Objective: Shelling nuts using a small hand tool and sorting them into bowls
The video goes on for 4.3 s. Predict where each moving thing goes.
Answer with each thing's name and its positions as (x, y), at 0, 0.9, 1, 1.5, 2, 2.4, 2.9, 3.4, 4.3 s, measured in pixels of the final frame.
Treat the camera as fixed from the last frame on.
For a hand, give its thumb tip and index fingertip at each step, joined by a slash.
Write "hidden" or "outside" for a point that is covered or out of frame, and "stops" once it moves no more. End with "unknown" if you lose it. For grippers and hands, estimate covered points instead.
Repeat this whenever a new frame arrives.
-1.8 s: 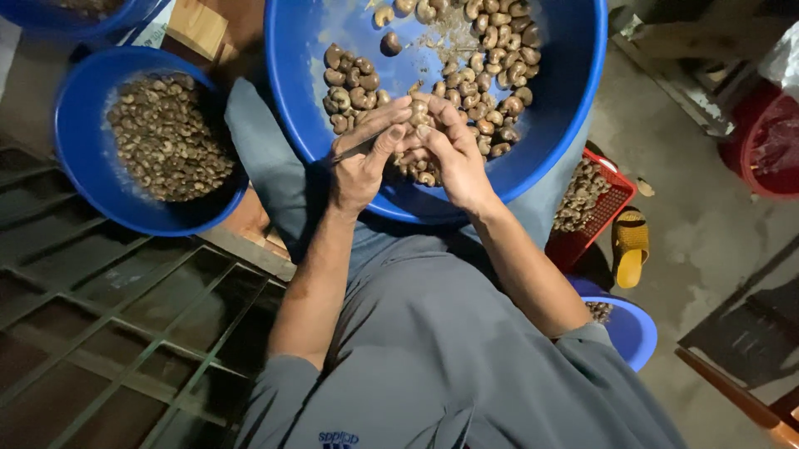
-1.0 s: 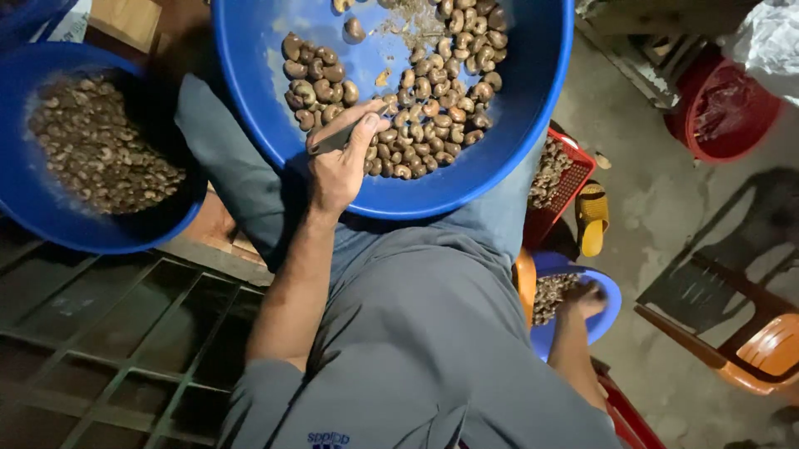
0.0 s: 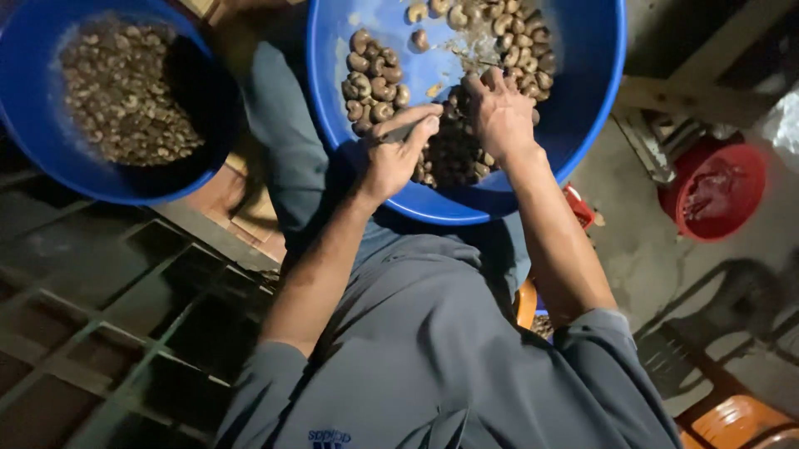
left hand: (430, 120)/(440, 112) (435, 117)/(447, 103) (436, 116)/(447, 103) (439, 120)/(450, 106) (437, 114)/(450, 103) (445, 120)/(456, 108) (440, 115)/(451, 104) (442, 117)/(455, 105) (444, 121)/(452, 112)
right hand: (481, 107)/(471, 84) (454, 118)/(450, 108) (452, 121)/(453, 100) (450, 128)/(453, 104) (447, 127)/(452, 103) (452, 121)/(441, 105) (458, 113)/(442, 101) (611, 176)/(612, 160) (608, 276)/(627, 286)

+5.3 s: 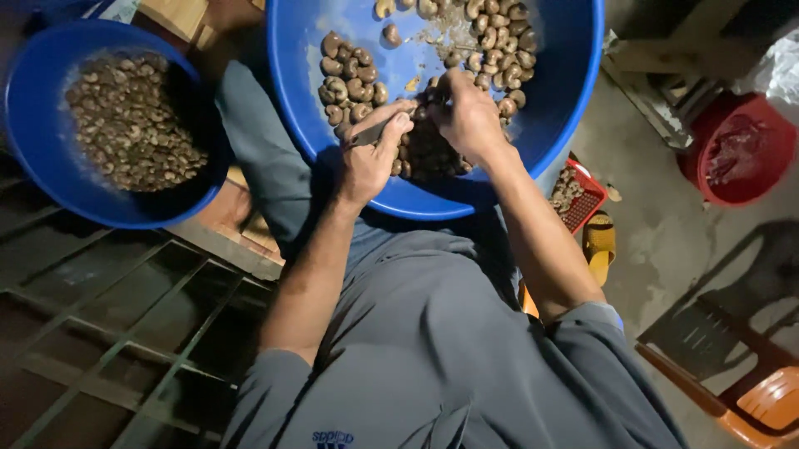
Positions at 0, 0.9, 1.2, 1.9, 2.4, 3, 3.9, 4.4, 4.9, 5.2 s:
right hand: (434, 111)/(444, 87) (410, 126)/(425, 99) (409, 128)/(434, 107) (406, 125)/(423, 114) (411, 123)/(423, 96) (420, 127)/(422, 87) (500, 124)/(497, 102) (634, 294)/(622, 302) (599, 280)/(625, 286) (539, 136)/(543, 112)

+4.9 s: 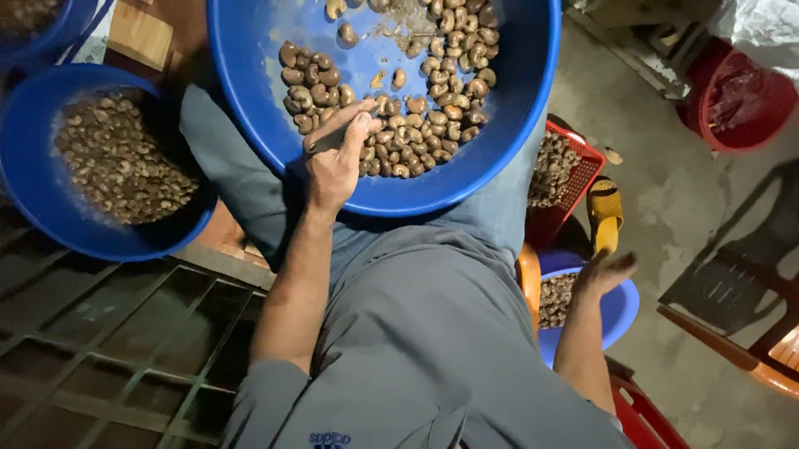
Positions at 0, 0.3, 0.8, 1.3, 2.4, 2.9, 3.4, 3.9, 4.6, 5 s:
cashew nut: hidden hidden hidden (367, 103) (385, 104) (386, 106) (384, 107) stops
right hand: (603, 245)/(630, 249) (502, 108)/(501, 82) (390, 79)/(393, 66) (367, 102)/(374, 96) (381, 114)/(385, 93) (381, 116)/(387, 100) (379, 113)/(388, 102) (378, 114)/(389, 103) (380, 113)/(390, 100) (373, 118)/(387, 105)

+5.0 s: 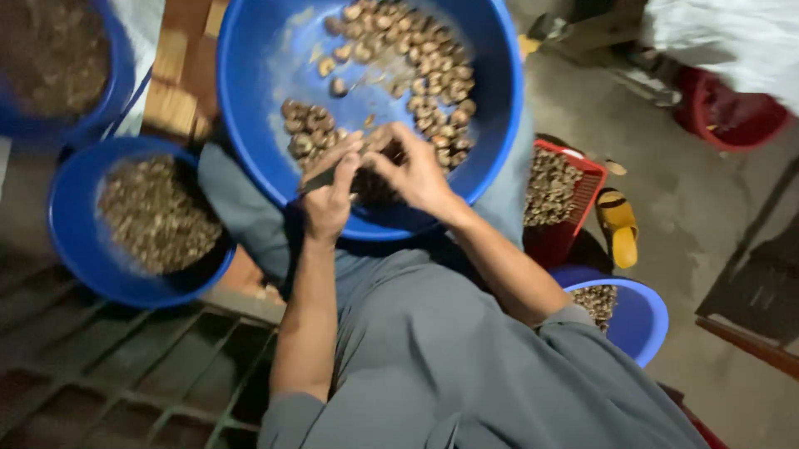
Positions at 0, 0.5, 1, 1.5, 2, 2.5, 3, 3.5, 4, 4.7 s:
right hand: (364, 155)/(376, 143) (363, 153)/(372, 141) (531, 138)/(540, 138) (616, 296)/(610, 300) (619, 213)/(634, 204) (392, 138)/(388, 131) (372, 151)/(377, 136) (359, 153)/(372, 141) (356, 159)/(370, 149) (353, 155)/(366, 146)

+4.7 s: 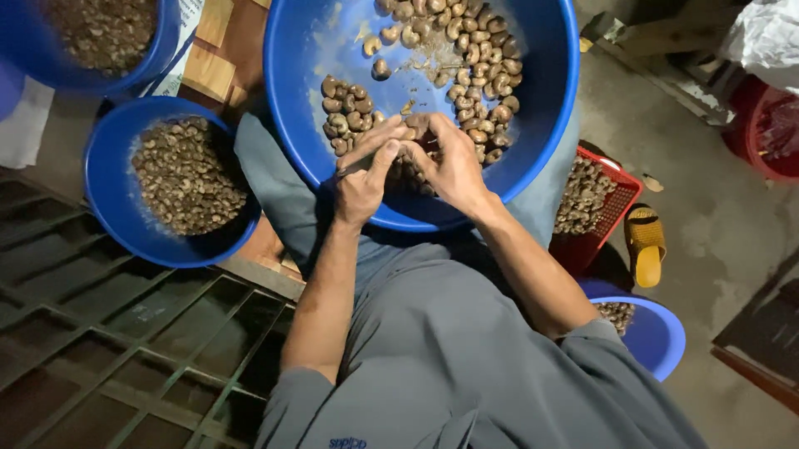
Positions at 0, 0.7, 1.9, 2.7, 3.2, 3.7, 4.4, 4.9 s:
small metal knife: (358, 163) (353, 162) (367, 158) (364, 153) (365, 150) (370, 174) (391, 163) (378, 171)
left hand: (395, 142)/(403, 129) (390, 138)/(397, 124) (397, 142)/(408, 131) (396, 133)/(406, 130) (394, 134)/(402, 128) (408, 154)/(414, 145) (442, 143)/(442, 140) (422, 150)/(430, 140)
right hand: (401, 140)/(415, 132) (400, 132)/(405, 132) (627, 336)/(624, 344) (508, 72)/(506, 39) (481, 106)/(484, 86) (473, 107)/(471, 97) (441, 151)/(448, 138) (431, 156)/(439, 135)

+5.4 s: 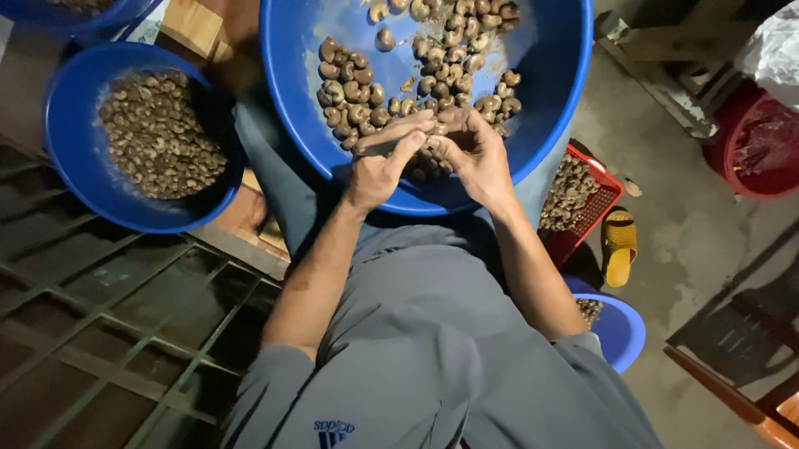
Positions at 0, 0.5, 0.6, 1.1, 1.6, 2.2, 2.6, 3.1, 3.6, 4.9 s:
right hand: (434, 138)/(442, 120) (429, 134)/(431, 122) (429, 134)/(430, 121) (433, 136)/(437, 123) (636, 178)/(652, 174) (568, 318)/(569, 321) (628, 178)/(633, 168) (484, 110)/(484, 105) (445, 121)/(439, 108) (434, 132)/(434, 100)

